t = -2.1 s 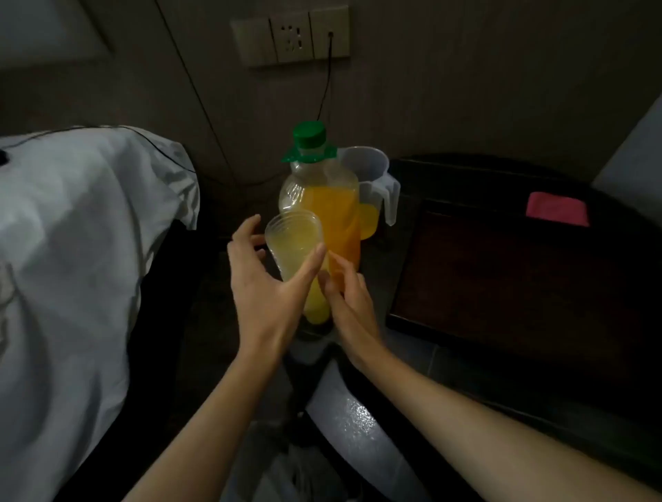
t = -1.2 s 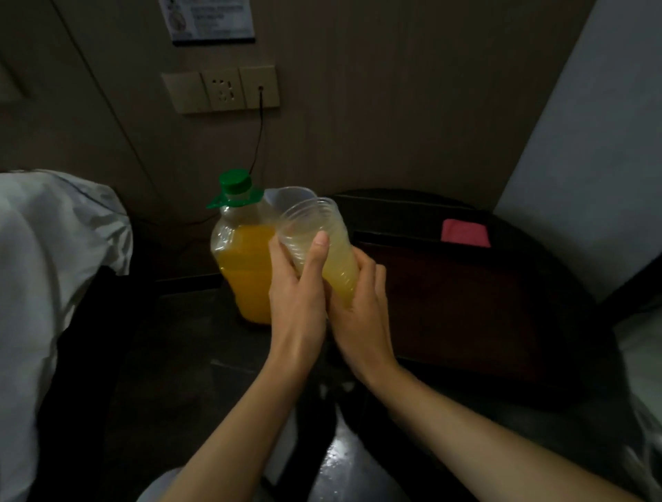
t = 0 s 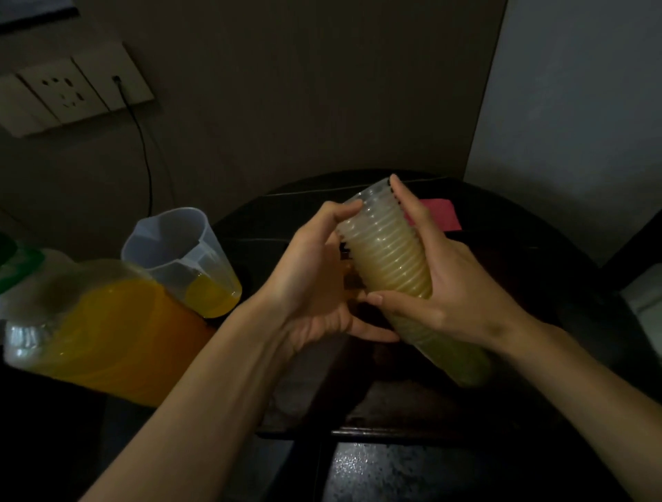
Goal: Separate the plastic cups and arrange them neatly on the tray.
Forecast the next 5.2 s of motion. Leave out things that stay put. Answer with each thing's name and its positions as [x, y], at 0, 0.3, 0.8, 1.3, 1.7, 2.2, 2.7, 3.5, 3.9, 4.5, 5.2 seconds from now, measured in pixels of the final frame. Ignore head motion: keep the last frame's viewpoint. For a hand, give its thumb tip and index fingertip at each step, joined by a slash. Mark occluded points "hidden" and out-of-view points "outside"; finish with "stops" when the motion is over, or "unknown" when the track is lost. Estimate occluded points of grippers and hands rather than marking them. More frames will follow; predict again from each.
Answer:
stack of plastic cups: [405, 282] [432, 277] [424, 274] [424, 269] [422, 253] [434, 245] [434, 255] [458, 259] [461, 237] [465, 233] [469, 235]
clear plastic cup: hidden hidden hidden [295, 196] [302, 246] [308, 248] stops
clear plastic cup: hidden hidden hidden hidden hidden hidden hidden [354, 151] [360, 245] [353, 247] [352, 246]
left hand: [366, 212]/[391, 230] [404, 197]/[413, 219] [400, 178]/[394, 191] [297, 183]/[279, 179] [310, 242]/[282, 229] [318, 247]/[289, 227] [389, 163]/[390, 171] [351, 123]/[326, 98] [380, 252]/[359, 207] [367, 260]/[356, 208] [375, 253]/[352, 215]
right hand: [368, 300]/[395, 176] [397, 292]/[434, 173] [386, 284]/[420, 177] [396, 275]/[427, 174] [401, 262]/[445, 161] [414, 249]/[462, 154] [403, 262]/[442, 164] [423, 264]/[451, 172] [433, 237]/[479, 147] [437, 226]/[488, 141] [439, 224]/[490, 141]

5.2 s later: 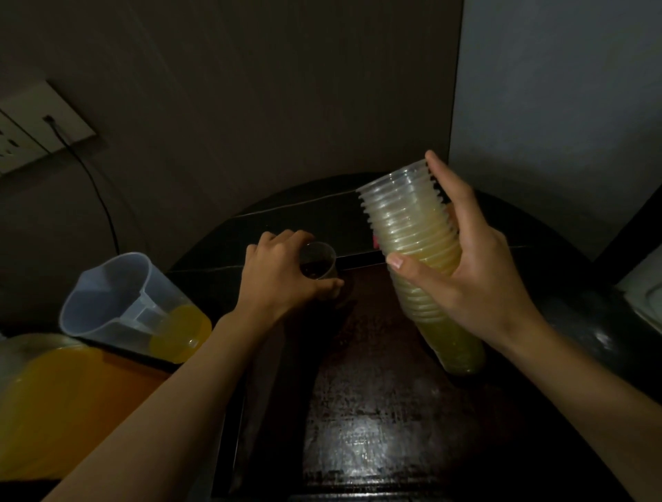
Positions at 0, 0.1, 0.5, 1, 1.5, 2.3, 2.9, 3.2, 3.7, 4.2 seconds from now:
stack of plastic cups: [424, 265] [424, 265] [427, 264] [432, 280] [466, 266] [496, 239] [487, 248] [482, 257] [494, 254] [498, 254]
clear plastic cup: hidden hidden hidden hidden [333, 174] [368, 260] stops
left hand: [340, 279]/[314, 237] [340, 277]/[314, 239] [345, 256]/[321, 229] [393, 189]/[392, 194] [319, 145]/[312, 154] [389, 265]/[357, 242] [380, 191]/[376, 196] [443, 160]/[434, 183] [450, 150]/[440, 169] [454, 147]/[436, 174]
right hand: [390, 255]/[436, 152] [393, 257]/[435, 152] [394, 257]/[437, 152] [391, 279]/[423, 175] [423, 261]/[457, 159] [456, 224]/[508, 130] [446, 232]/[489, 143] [435, 248]/[467, 159] [445, 246]/[470, 157] [448, 245]/[473, 154]

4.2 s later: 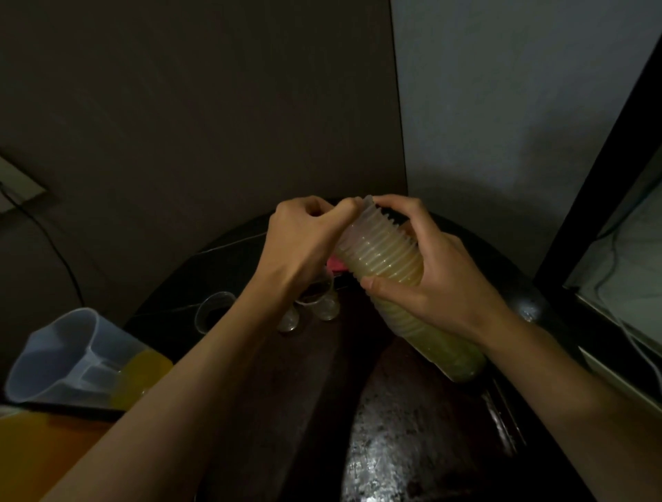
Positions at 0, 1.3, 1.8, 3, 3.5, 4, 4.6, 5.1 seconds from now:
stack of plastic cups: [403, 287] [471, 248] [470, 248] [462, 260] [527, 241] [517, 243] [513, 245] [512, 245]
clear plastic cup: hidden hidden hidden hidden [404, 211] [415, 262] stops
left hand: [357, 192]/[352, 213] [386, 284]/[354, 249] [386, 280]/[356, 242] [423, 169]/[412, 161] [402, 192]/[369, 165] [430, 274]/[417, 227] [429, 278]/[416, 231] [436, 279]/[418, 232]
right hand: [359, 282]/[373, 198] [440, 219]/[479, 151] [436, 219]/[476, 149] [416, 244]/[448, 170] [497, 192]/[555, 143] [486, 194]/[542, 144] [478, 197]/[533, 147] [476, 199]/[532, 150]

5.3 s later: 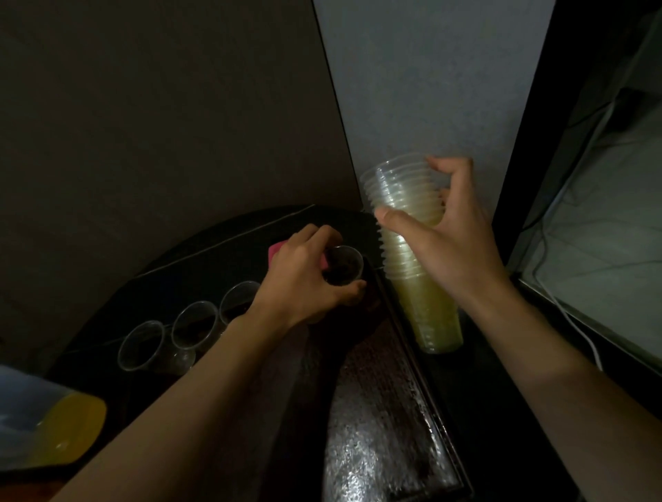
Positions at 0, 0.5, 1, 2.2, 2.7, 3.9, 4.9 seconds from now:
stack of plastic cups: [415, 254] [414, 252] [391, 258] [212, 390] [221, 383] [215, 389] [257, 364]
clear plastic cup: hidden hidden hidden [50, 427] [105, 426] [120, 417] [120, 417]
left hand: [363, 285]/[344, 243] [361, 290]/[345, 242] [320, 225]/[327, 214] [99, 415]/[38, 369] [144, 414]/[105, 376] [92, 370]/[86, 366] [63, 331]/[29, 305]
right hand: [379, 207]/[425, 162] [378, 206]/[423, 158] [351, 222]/[391, 169] [161, 382]/[180, 300] [171, 377]/[185, 297] [161, 386]/[187, 309] [187, 359]/[215, 279]

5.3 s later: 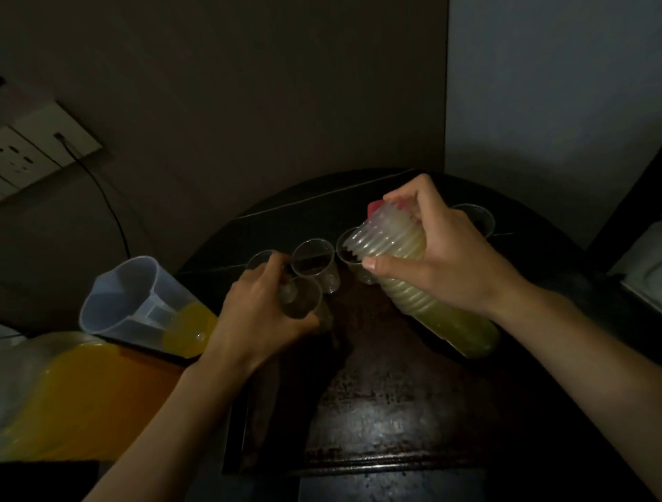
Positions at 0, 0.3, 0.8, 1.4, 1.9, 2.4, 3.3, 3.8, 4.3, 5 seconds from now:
stack of plastic cups: [417, 279] [417, 278] [415, 278] [415, 285] [461, 275] [475, 268] [472, 269] [470, 266] [483, 269] [551, 249]
clear plastic cup: hidden hidden hidden hidden [333, 190] [369, 290] [362, 292] [364, 291] [375, 290] [375, 290]
left hand: [328, 311]/[305, 259] [327, 316]/[309, 264] [328, 315]/[309, 272] [372, 219]/[357, 211] [304, 162]/[285, 149] [388, 304]/[357, 239] [375, 307]/[355, 255] [386, 309]/[355, 265] [443, 201]/[421, 199] [404, 184]/[354, 146]
right hand: [361, 263]/[384, 201] [366, 260]/[386, 197] [364, 258]/[385, 197] [356, 272]/[384, 213] [395, 258]/[425, 200] [414, 243]/[443, 190] [411, 242]/[437, 190] [409, 241]/[440, 186] [411, 252]/[443, 196] [481, 219]/[526, 166]

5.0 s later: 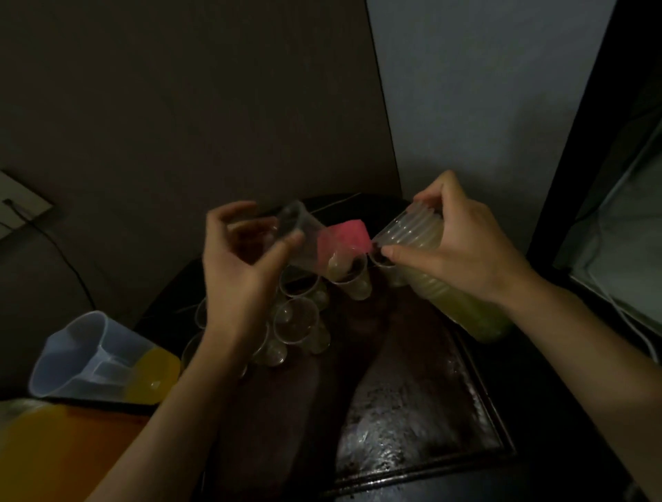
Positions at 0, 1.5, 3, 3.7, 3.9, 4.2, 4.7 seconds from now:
stack of plastic cups: [440, 273] [433, 273] [502, 252] [501, 252] [503, 251] [501, 253] [495, 255]
clear plastic cup: [310, 241] [348, 316] [366, 324] hidden hidden hidden hidden
clear plastic cup: hidden hidden [398, 281] [407, 295] stops
left hand: [301, 232]/[258, 200] [369, 330]/[344, 285] [416, 290]/[391, 240] [431, 312]/[406, 266] [430, 315]/[405, 265] [427, 313]/[401, 270] [428, 315]/[400, 272]
right hand: [378, 253]/[414, 201] [372, 247]/[408, 200] [436, 222]/[464, 181] [436, 216]/[464, 177] [435, 214]/[465, 177] [432, 218]/[462, 180] [428, 221]/[456, 184]

